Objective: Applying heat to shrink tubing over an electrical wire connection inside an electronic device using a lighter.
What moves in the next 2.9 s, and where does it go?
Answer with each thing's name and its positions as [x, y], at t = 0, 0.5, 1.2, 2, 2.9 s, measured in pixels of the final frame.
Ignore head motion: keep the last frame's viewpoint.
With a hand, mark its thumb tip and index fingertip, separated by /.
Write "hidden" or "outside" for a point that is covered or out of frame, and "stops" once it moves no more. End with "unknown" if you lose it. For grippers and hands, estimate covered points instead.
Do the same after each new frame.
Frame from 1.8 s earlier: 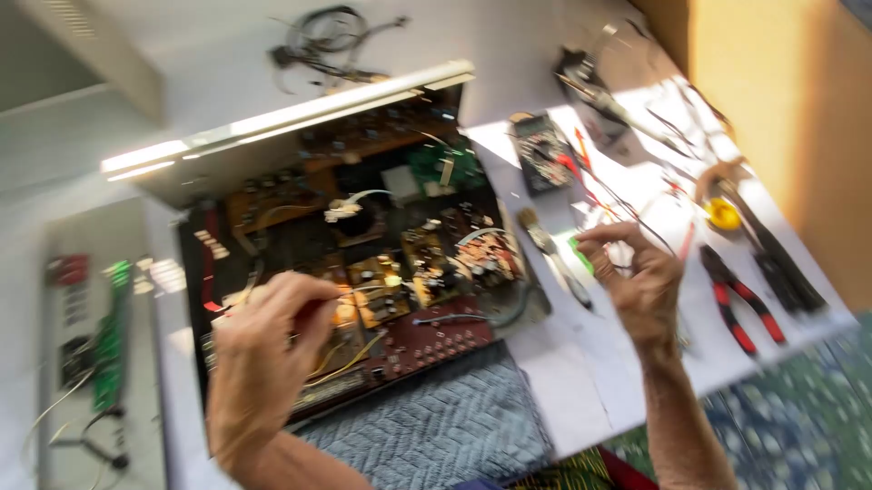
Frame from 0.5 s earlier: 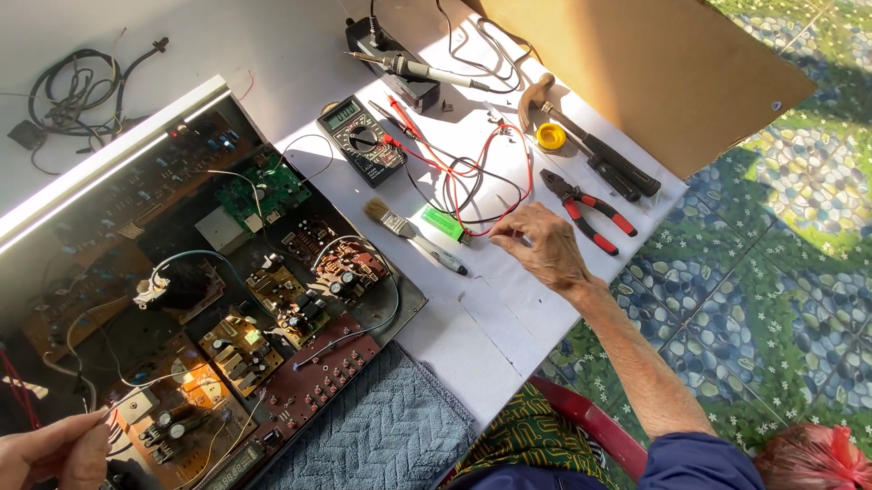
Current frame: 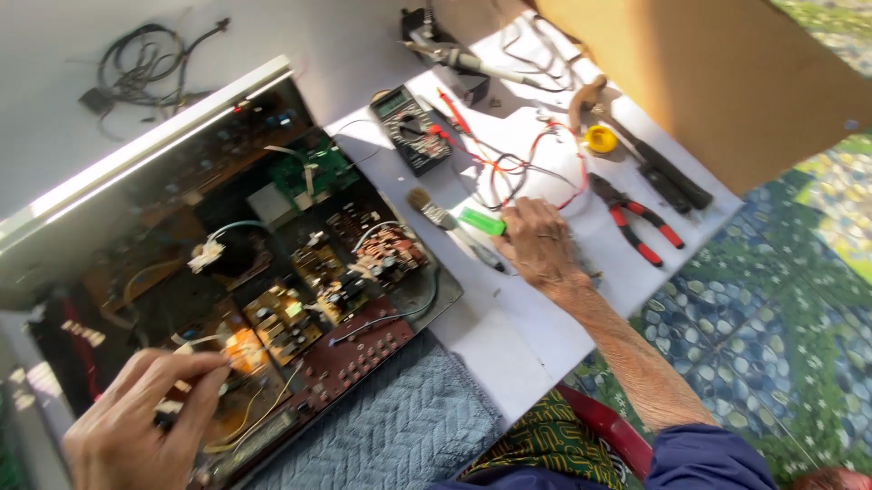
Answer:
green lighter: [482, 222] [487, 223] [251, 391] [153, 244] [139, 216]
thin pale wire: [234, 362] [271, 306] [226, 272] [148, 242] [148, 242]
left hand: [224, 365]/[231, 367] [234, 324]/[235, 322] [190, 314]/[191, 317] [87, 336]/[93, 332] [89, 329]/[107, 324]
right hand: [494, 238]/[506, 223] [500, 244]/[508, 228] [275, 414]/[267, 388] [177, 259]/[179, 265] [147, 227]/[152, 239]

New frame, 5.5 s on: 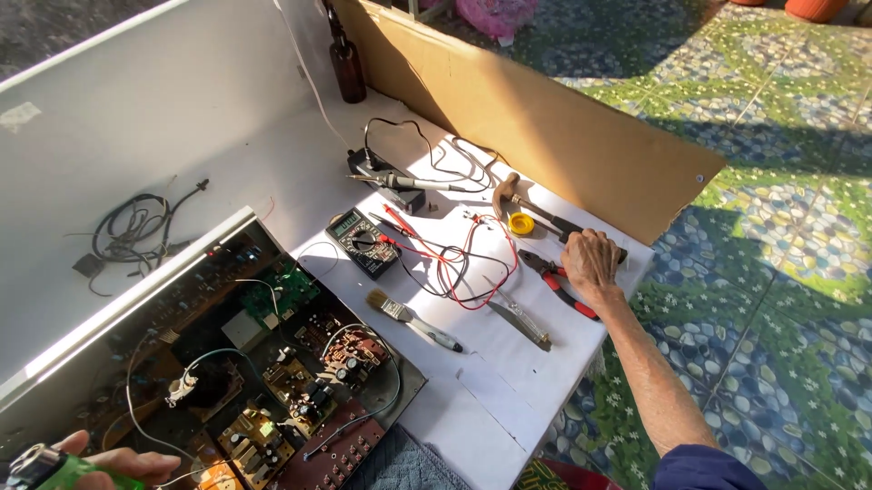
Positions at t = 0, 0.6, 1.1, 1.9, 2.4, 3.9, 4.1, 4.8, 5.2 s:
green lighter: [65, 472] [91, 463] outside [105, 445] [100, 445] [132, 414] [130, 418] [141, 403] [136, 409]
translucent white plastic stick: hidden [240, 348] [96, 374] [146, 356] [146, 351] [166, 344] [147, 358] [137, 363] [143, 355]
left hand: [25, 489]/[36, 443] [73, 452]/[92, 427] [23, 481]/[34, 450] [90, 435]/[105, 409] [90, 429]/[104, 410] [136, 409]/[168, 402] [123, 414]/[176, 402] [125, 412]/[170, 382] [97, 423]/[142, 370]
right hand: [568, 250]/[570, 253] [258, 341]/[255, 332] [111, 362]/[98, 354] [165, 319]/[149, 327] [155, 329]/[140, 334] [170, 324]/[169, 313] [151, 339]/[152, 326] [141, 343]/[143, 329] [147, 335]/[149, 324]

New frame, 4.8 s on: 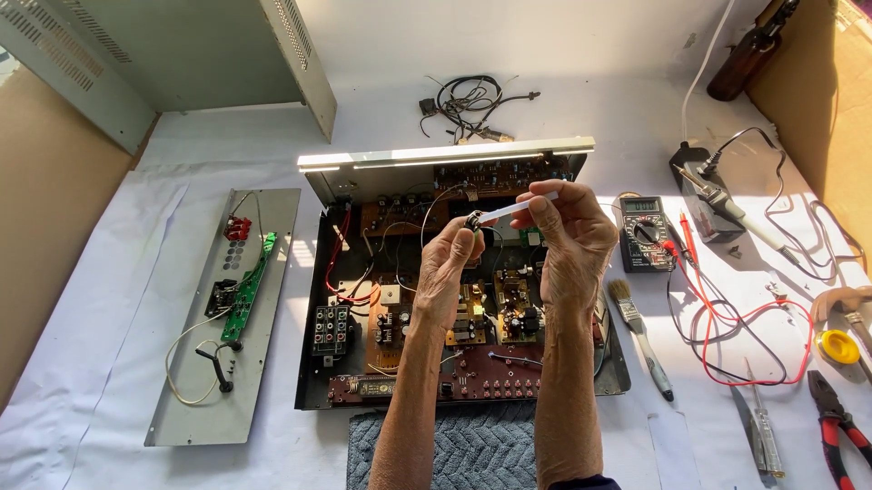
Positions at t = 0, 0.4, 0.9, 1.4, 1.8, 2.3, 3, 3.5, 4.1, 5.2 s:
green lighter: [471, 231] [468, 233] [470, 237] [461, 234] [442, 235] [439, 241] [453, 242] [456, 246] stops
translucent white plastic stick: [516, 207] [518, 204] [521, 203] [519, 205] [510, 211] [496, 220] [523, 208] [517, 209] [515, 209] [499, 212]
left hand: [466, 230]/[490, 232] [453, 224]/[482, 210] [479, 233]/[485, 226] [478, 233]/[483, 226] [473, 231]/[466, 214] [480, 233]/[472, 229] [470, 225]/[480, 258] [478, 229]/[474, 263] [466, 233]/[461, 274] [481, 236]/[476, 257]
right hand: [534, 196]/[536, 186] [536, 193]/[536, 185] [543, 193]/[543, 186] [542, 195]/[542, 190] [527, 196]/[531, 194] [495, 205]/[503, 203] [548, 196]/[550, 194] [541, 197]/[540, 192] [528, 205]/[531, 194] [510, 196]/[516, 193]

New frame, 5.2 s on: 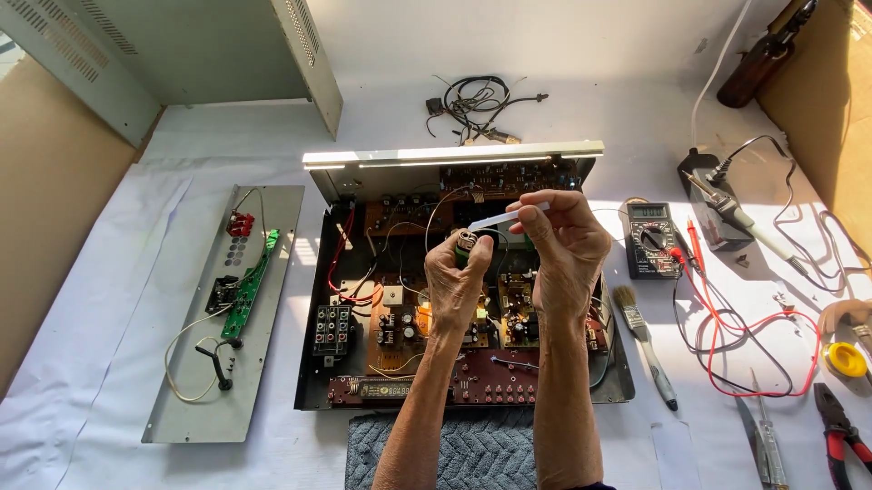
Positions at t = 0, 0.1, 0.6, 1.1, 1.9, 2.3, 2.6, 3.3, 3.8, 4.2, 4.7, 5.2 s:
green lighter: [466, 249] [465, 244] [463, 250] [466, 250] [463, 250] [464, 249] [464, 251] [475, 260] [471, 465] [458, 459] stops
translucent white plastic stick: [508, 216] [514, 214] [511, 216] [507, 218] [503, 218] [503, 218] [504, 221] [523, 214] [565, 206] [569, 204] [568, 197] [517, 196]
thin pale wire: [433, 211] [433, 211] [433, 211] [433, 211] [433, 211] [433, 211] [433, 211] [433, 211] [433, 211] [433, 211] [440, 200] [449, 200]
left hand: [487, 240]/[482, 261] [486, 232]/[484, 266] [485, 244]/[477, 270] [488, 247]/[487, 257] [486, 244]/[486, 255] [486, 243]/[486, 254] [486, 245]/[485, 256] [497, 255]/[487, 258] [472, 468]/[470, 455] [445, 349]/[439, 342] [437, 210]/[427, 208] [440, 211]/[439, 205]
right hand: [521, 201]/[526, 198] [530, 200]/[534, 197] [525, 201]/[529, 198] [518, 202]/[523, 198] [514, 202]/[521, 199] [514, 201]/[522, 200] [513, 202]/[524, 203] [539, 201]/[545, 195] [588, 199]/[593, 193] [594, 197]/[596, 193] [595, 192]/[595, 186] [523, 192]/[529, 189]

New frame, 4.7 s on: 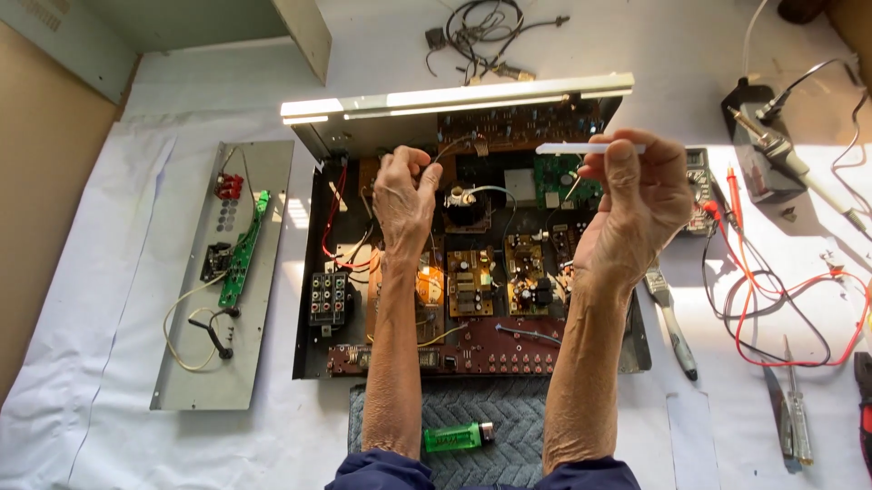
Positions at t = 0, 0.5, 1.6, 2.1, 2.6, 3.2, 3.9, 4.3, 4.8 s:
translucent white plastic stick: [589, 148] [527, 146] [522, 143] [517, 143] stops
thin pale wire: [440, 152] [450, 151] [462, 147] stops
left hand: [436, 164]/[425, 163] [441, 165]/[440, 158] [450, 165]/[455, 158] [447, 166]/[453, 157] [448, 167]/[454, 159] [459, 167]/[458, 159] [459, 171]/[457, 158] stops
right hand: [623, 142]/[623, 134] [534, 141]/[542, 138] [531, 143]/[535, 137] [523, 144]/[529, 139] stops

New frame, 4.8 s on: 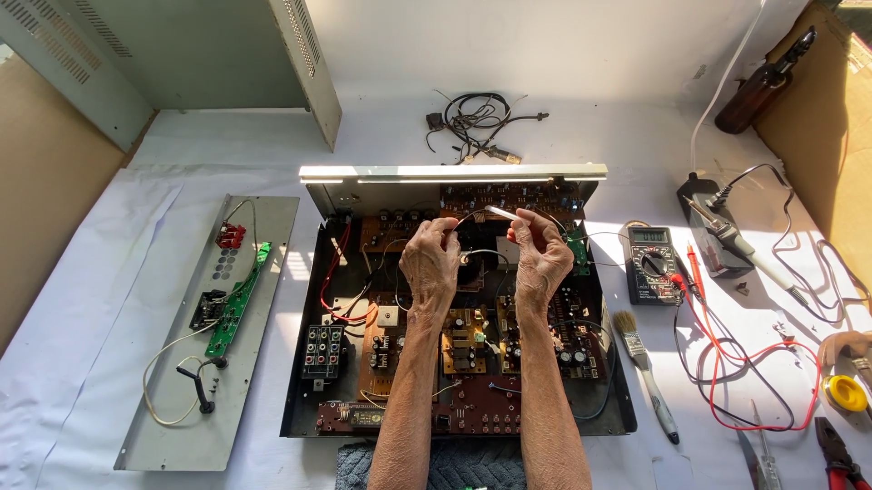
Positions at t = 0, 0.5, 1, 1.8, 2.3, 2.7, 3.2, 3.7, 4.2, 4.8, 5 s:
thin pale wire: [461, 220] [461, 219] [464, 218] [464, 219] [467, 218] [466, 220] [466, 219] [470, 215] [476, 211] stops
left hand: [453, 237]/[456, 226] [452, 237]/[456, 226] [451, 238]/[458, 225] [451, 237]/[458, 226] [454, 236]/[460, 224] [454, 236]/[460, 224] [455, 235]/[460, 224] [457, 236]/[465, 221] [461, 241]/[472, 213] stops

